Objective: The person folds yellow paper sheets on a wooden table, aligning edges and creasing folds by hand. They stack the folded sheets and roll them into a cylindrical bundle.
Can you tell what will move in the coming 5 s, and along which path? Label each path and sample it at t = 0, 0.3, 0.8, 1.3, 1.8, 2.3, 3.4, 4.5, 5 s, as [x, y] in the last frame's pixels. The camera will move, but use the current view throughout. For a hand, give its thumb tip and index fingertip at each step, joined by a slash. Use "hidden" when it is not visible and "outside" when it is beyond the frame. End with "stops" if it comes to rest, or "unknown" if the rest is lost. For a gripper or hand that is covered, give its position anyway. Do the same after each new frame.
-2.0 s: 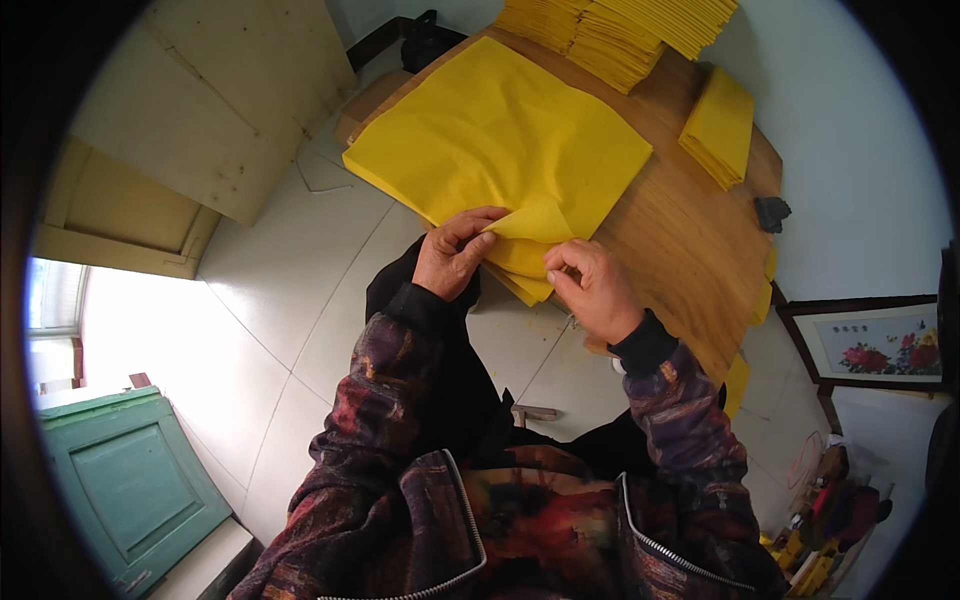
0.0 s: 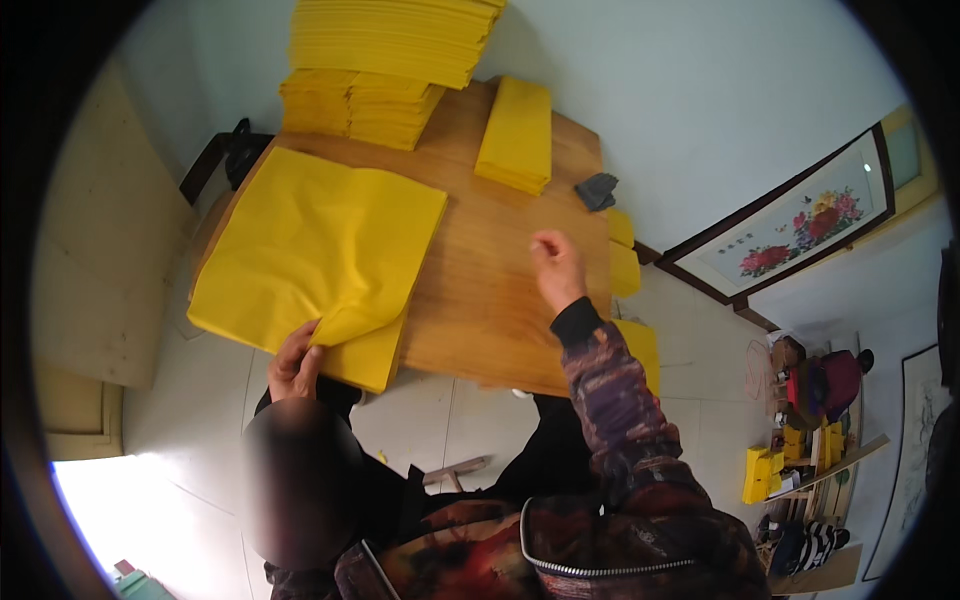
bunch of large yellow paper sheets: [319, 247] [321, 246] [306, 257] [301, 258] stops
right hand: [528, 244]/[530, 240] [584, 208]/[597, 197] [596, 199]/[602, 199] [404, 375]/[387, 368] [397, 356]/[396, 353] [393, 355]/[390, 349] unknown

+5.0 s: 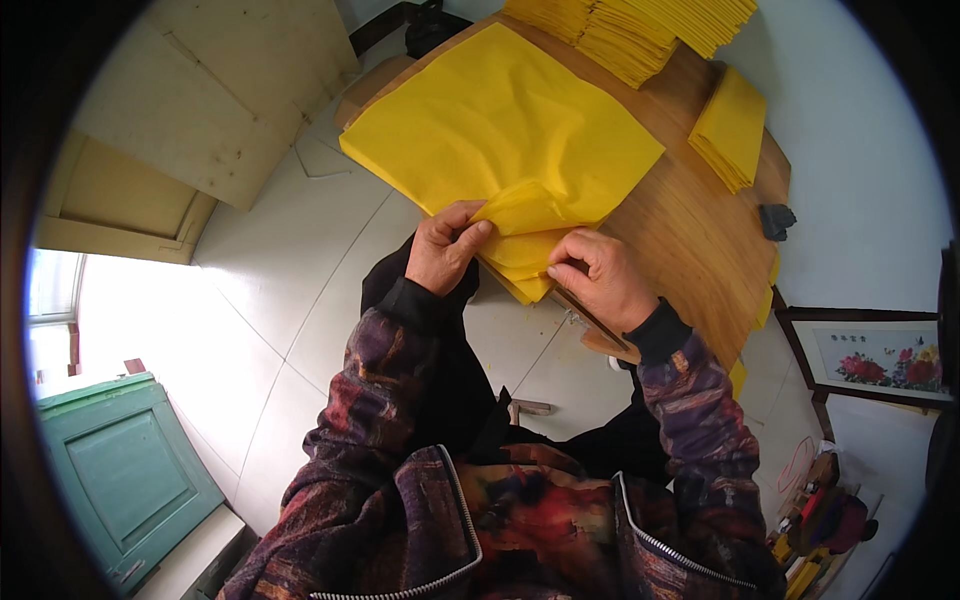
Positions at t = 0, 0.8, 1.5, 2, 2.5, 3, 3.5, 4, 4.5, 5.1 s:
right hand: [554, 268]/[561, 264] [555, 287]/[546, 273] [546, 270]/[558, 269] [545, 216]/[557, 218] [545, 288]/[546, 281] [544, 282]/[556, 276] [553, 269]/[556, 267] [583, 229]/[587, 224] [542, 289]/[543, 286] [550, 283]/[550, 279]

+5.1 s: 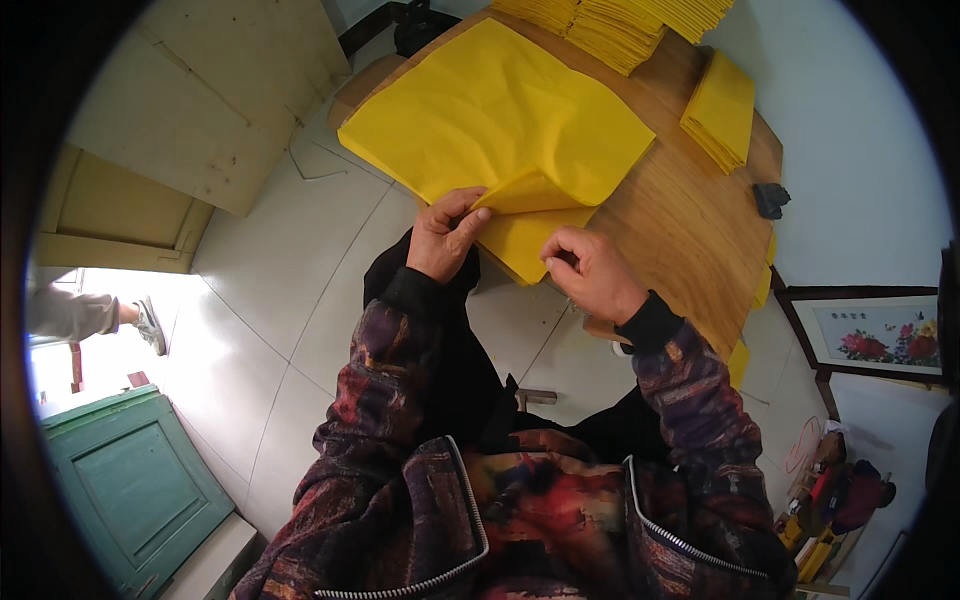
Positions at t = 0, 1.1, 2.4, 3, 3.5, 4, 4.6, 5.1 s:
right hand: [551, 266]/[551, 263] [540, 266]/[548, 262] [756, 208]/[765, 214] [554, 264]/[540, 247] [560, 251]/[553, 245] [559, 215]/[563, 213] [553, 268]/[550, 262] [550, 257]/[556, 252]

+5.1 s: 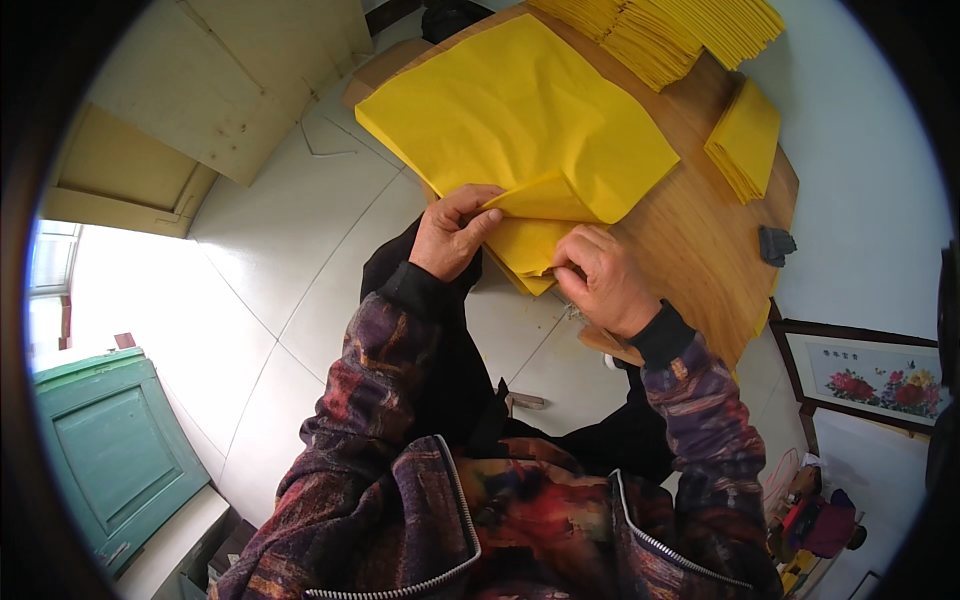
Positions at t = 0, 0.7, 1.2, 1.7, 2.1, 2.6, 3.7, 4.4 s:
left hand: [498, 215]/[505, 202] [507, 220]/[509, 203] [497, 211]/[501, 198] [498, 212]/[502, 199] [499, 214]/[504, 200] [500, 214]/[504, 201] [497, 214]/[503, 202] [490, 238]/[507, 216]
right hand: [561, 268]/[567, 264] [574, 206]/[582, 203] [563, 275]/[557, 263] [560, 280]/[553, 271] [555, 271]/[556, 264] [563, 227]/[572, 231] [554, 277]/[557, 271] [564, 238]/[575, 229]

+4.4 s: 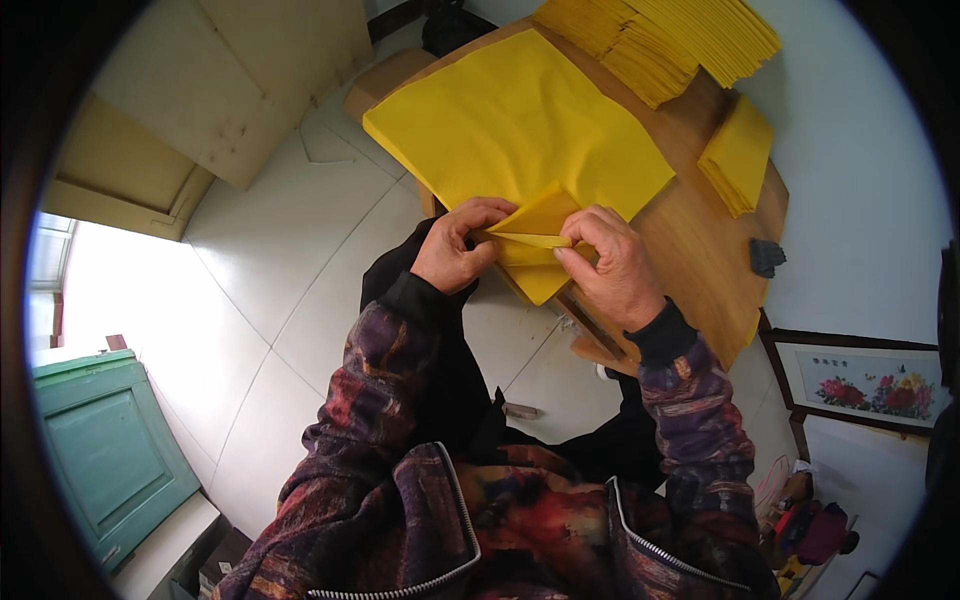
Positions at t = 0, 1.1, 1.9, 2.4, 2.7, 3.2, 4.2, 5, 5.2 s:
bunch of large yellow paper sheets: [523, 129] [523, 134] [523, 133] [523, 133] [522, 133] [521, 135] [542, 139] [523, 136] [519, 140]
left hand: [492, 250]/[509, 229] [500, 228]/[505, 214] [504, 229]/[508, 215] [499, 228]/[503, 212] [498, 229]/[502, 213] [500, 230]/[505, 213] [471, 225]/[480, 209] [497, 220]/[503, 208] [500, 221]/[504, 208]
right hand: [565, 251]/[576, 242] [554, 289]/[560, 285] [576, 219]/[582, 221] [553, 297]/[548, 286] [546, 296]/[544, 284] [543, 292]/[547, 289] [755, 278]/[762, 274] [556, 296]/[548, 277] [554, 288]/[544, 274]

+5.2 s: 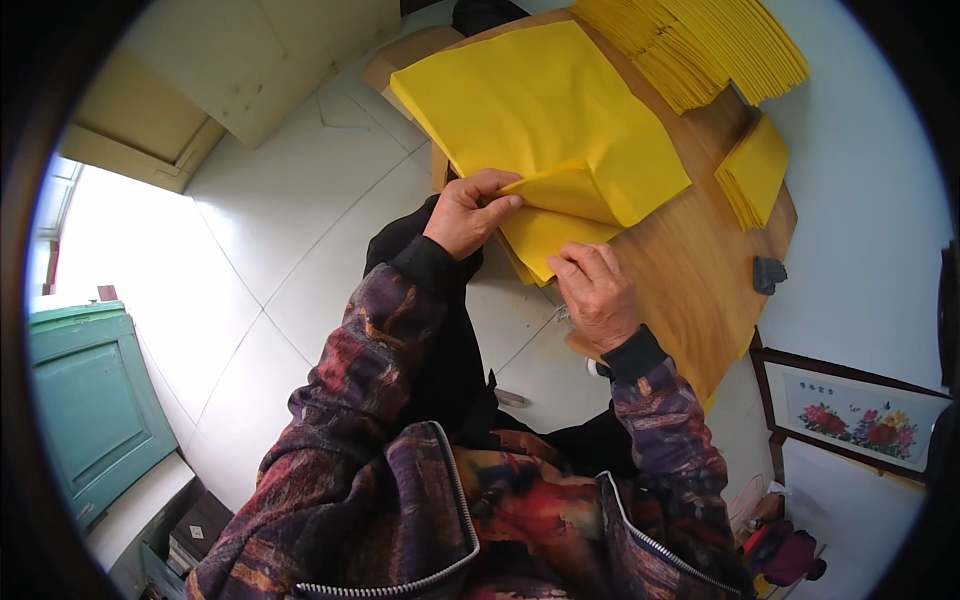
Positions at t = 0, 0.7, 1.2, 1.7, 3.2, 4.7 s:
right hand: [564, 274]/[556, 259] [570, 254]/[574, 252] [601, 215]/[606, 203] [570, 271]/[566, 265] [569, 278]/[560, 262] [595, 218]/[601, 209]

